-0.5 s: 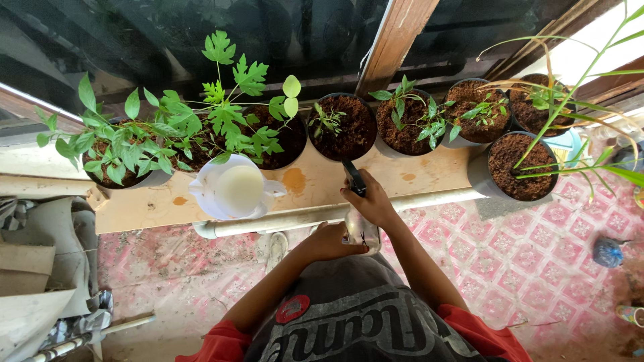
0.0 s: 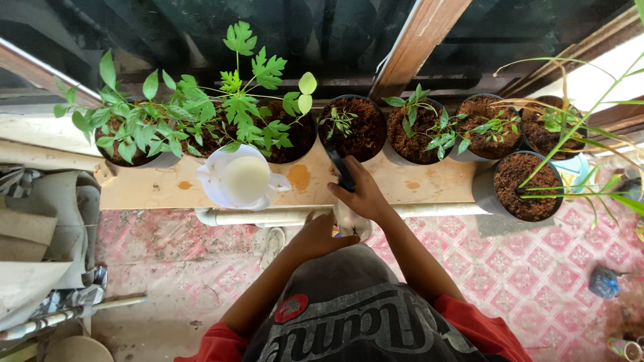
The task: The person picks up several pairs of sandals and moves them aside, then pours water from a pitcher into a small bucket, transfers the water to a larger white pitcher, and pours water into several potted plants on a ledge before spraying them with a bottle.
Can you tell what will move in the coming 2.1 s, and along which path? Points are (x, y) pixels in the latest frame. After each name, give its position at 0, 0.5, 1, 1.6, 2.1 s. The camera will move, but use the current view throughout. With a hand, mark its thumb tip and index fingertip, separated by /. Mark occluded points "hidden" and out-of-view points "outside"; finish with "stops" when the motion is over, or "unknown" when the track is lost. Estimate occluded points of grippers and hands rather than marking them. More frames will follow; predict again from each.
clear spray bottle with black nozzle: (349, 204) (344, 206) (351, 203) (344, 210) (314, 210)
left hand: (356, 243)/(346, 222) (355, 246)/(338, 225) (362, 241)/(340, 219) (361, 243)/(346, 231) (331, 247)/(314, 214)
right hand: (330, 186)/(334, 171) (323, 191)/(329, 180) (334, 188)/(337, 176) (314, 190)/(323, 180) (284, 191)/(290, 177)

